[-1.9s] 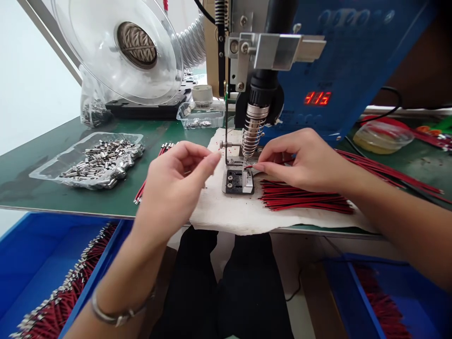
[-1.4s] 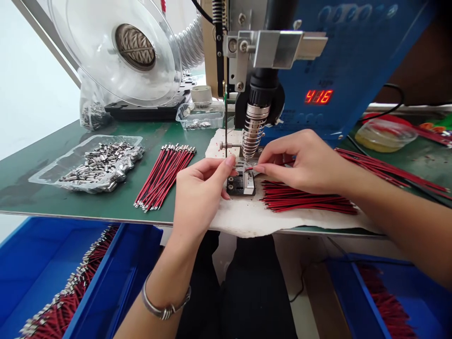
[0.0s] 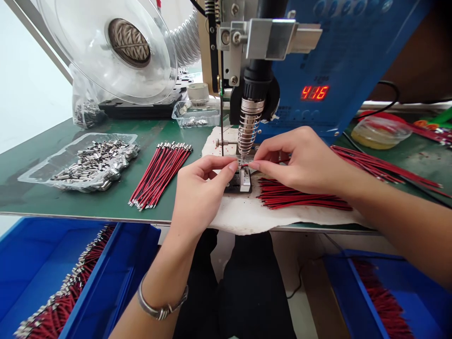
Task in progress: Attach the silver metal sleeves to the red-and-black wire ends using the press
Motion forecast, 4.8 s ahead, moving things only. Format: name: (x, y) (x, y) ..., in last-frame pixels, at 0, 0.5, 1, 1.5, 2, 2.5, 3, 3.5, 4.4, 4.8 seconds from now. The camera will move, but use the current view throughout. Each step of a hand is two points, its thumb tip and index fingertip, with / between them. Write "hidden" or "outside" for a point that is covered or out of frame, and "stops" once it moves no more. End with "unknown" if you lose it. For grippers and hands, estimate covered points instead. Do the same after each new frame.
left hand: (241, 162)/(238, 163) (241, 163)/(236, 165) (240, 162)/(236, 166) (241, 162)/(237, 167) (240, 161)/(236, 167) (239, 162)/(236, 166) (239, 161)/(236, 167) (244, 161)/(237, 169) (230, 151)/(230, 177) (232, 151)/(229, 177)
right hand: (250, 165)/(256, 174) (251, 165)/(255, 175) (251, 165)/(255, 174) (252, 166)/(255, 175) (252, 166)/(256, 175) (252, 165)/(255, 174) (255, 170)/(255, 177) stops

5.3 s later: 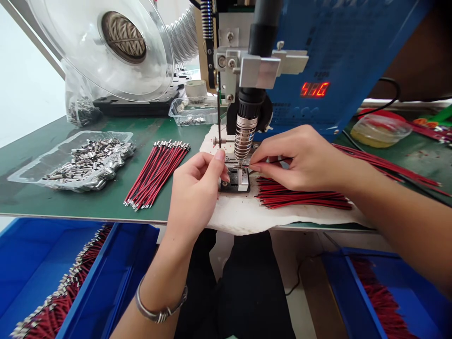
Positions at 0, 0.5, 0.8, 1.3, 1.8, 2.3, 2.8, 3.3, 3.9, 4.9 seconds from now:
red-and-black wire: (275, 161) (274, 160) (275, 160) (278, 161) (271, 195) (208, 220) (151, 172) hidden hidden hidden
silver metal sleeve: (234, 165) (234, 167) (235, 168) (236, 168) (217, 158) (194, 146) (166, 137) hidden hidden hidden
red-and-black wire: hidden hidden hidden hidden hidden hidden hidden (289, 171) (284, 162) (275, 163)
silver metal sleeve: hidden hidden hidden hidden hidden hidden hidden hidden (96, 137) (235, 163)
left hand: (229, 150)/(226, 177) (228, 150)/(226, 176) (229, 151)/(226, 177) (219, 149)/(221, 176) (270, 207)/(269, 240) (207, 188)/(208, 209) (164, 153)/(146, 169) (110, 153)/(92, 156) (102, 141)/(98, 139) (236, 162)/(236, 162)
right hand: (256, 169)/(255, 177) (254, 168)/(253, 175) (255, 169)/(252, 175) (255, 166)/(254, 172) (253, 197)/(262, 208) (266, 167)/(275, 177) (275, 176)/(271, 182) (271, 176)/(272, 178) (252, 170)/(251, 172) (250, 169)/(249, 173)

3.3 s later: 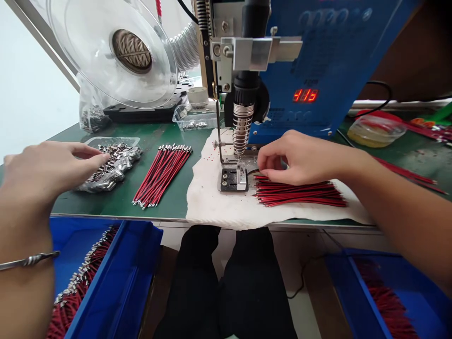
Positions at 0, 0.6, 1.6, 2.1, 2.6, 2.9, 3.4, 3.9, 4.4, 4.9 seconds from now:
red-and-black wire: (284, 170) (278, 162) (270, 163) stops
silver metal sleeve: hidden (109, 143) (233, 163) stops
left hand: (119, 157)/(103, 160) (114, 146)/(111, 145) (233, 163)/(234, 163) (235, 162)/(234, 163) (235, 163)/(233, 166) stops
right hand: (267, 175)/(269, 178) (248, 170)/(248, 172) (247, 169)/(247, 173) (246, 166)/(248, 173) (249, 170)/(248, 176) (247, 167)/(248, 173) stops

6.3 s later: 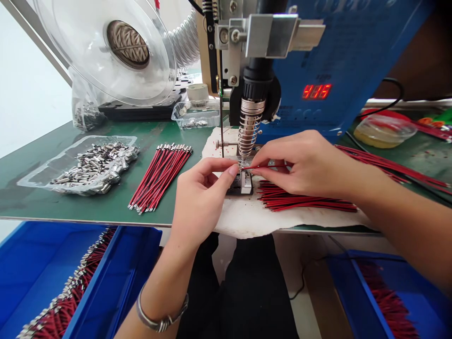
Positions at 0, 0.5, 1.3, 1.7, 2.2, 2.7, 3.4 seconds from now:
red-and-black wire: (277, 167) (279, 167) (281, 164) (280, 164) (280, 165) (280, 165) (289, 184)
silver metal sleeve: (239, 169) (239, 169) (239, 167) (237, 168) (237, 168) (237, 168) (242, 180)
left hand: (240, 167)/(237, 168) (241, 167)/(236, 171) (238, 166)/(236, 170) (232, 161)/(233, 174) (231, 159)/(231, 177) (230, 160)/(228, 187) (261, 204)/(266, 213)
right hand: (257, 172)/(254, 175) (259, 170)/(253, 173) (260, 170)/(254, 177) (261, 171)/(254, 177) (262, 170)/(256, 177) (261, 171)/(255, 178) (263, 187)/(272, 195)

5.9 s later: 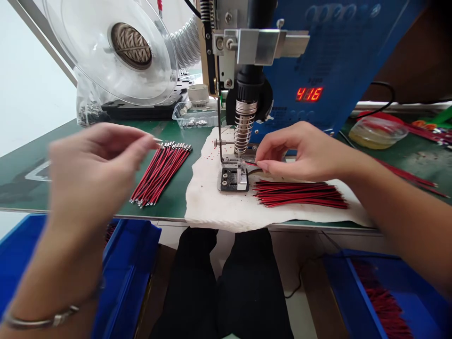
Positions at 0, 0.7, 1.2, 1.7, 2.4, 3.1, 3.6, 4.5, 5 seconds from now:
red-and-black wire: (285, 166) (275, 162) (273, 160) (275, 158) (273, 160) stops
silver metal sleeve: (144, 158) (235, 164) stops
right hand: (264, 167)/(262, 171) (252, 171)/(252, 175) (253, 168)/(245, 173) (256, 164)/(251, 170) (249, 163)/(253, 172) (248, 166)/(251, 174) stops

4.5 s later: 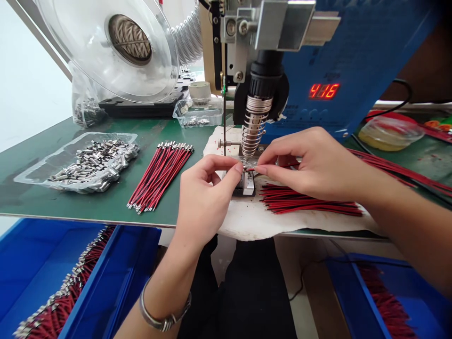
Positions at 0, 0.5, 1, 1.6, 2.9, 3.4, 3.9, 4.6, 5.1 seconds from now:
left hand: (243, 165)/(240, 169) (242, 165)/(239, 169) (242, 165)/(238, 170) (243, 166)/(238, 169) (241, 166)/(238, 169) (241, 165)/(238, 170) (243, 163)/(239, 169) (246, 164)/(240, 172) (237, 156)/(235, 177)

